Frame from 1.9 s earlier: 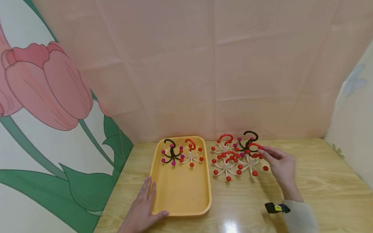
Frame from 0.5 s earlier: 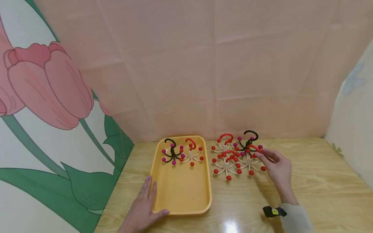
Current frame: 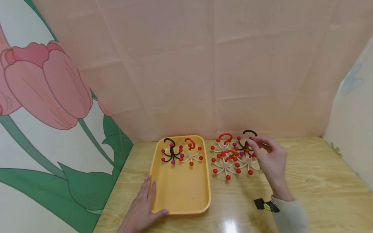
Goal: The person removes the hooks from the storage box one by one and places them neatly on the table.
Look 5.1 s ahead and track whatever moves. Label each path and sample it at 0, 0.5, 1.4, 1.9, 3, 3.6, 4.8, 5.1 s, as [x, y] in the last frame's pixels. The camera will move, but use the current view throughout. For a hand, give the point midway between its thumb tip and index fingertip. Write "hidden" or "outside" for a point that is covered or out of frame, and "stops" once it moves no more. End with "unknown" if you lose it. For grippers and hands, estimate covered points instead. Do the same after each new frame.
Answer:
white multi-prong hanger with red hook and tips: [191, 153] [191, 153] [191, 153] [191, 153] [191, 151] [192, 146] [221, 159] [230, 171]
right hand: [257, 141] [222, 143] [202, 143] [200, 143] [198, 142] [199, 135] [235, 144] [246, 156]

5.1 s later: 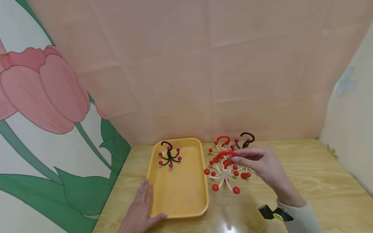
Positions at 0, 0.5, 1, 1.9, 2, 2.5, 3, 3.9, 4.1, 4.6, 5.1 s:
white multi-prong hanger with red hook and tips: [224, 173] [234, 185] [236, 188] [233, 189] [233, 189] [233, 189] [243, 189] stops
right hand: [241, 158] [252, 171] [251, 177] [248, 180] [249, 180] [250, 180] [239, 160] [193, 146] [188, 144] [180, 144] [177, 146]

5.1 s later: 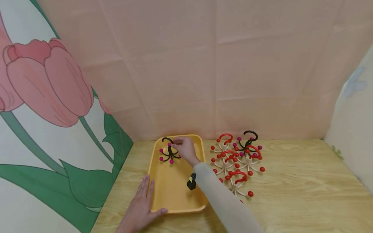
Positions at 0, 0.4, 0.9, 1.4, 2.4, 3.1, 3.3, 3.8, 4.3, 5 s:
black multi-prong hanger with magenta tips: [170, 151] [170, 151] [170, 151] [170, 151] [169, 144] [181, 139] [186, 138] [211, 135] [236, 145] [262, 167]
right hand: [178, 143] [178, 144] [177, 143] [176, 143] [176, 132] [190, 127] [197, 124] [227, 119] [255, 128] [285, 153]

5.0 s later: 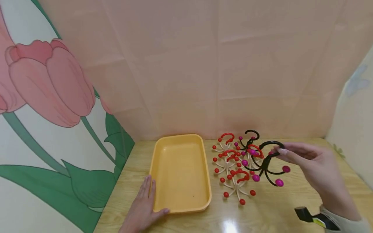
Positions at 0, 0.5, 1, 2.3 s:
black multi-prong hanger with magenta tips: [266, 163] [267, 175] stops
right hand: [288, 149] [289, 163] [288, 166] [283, 168]

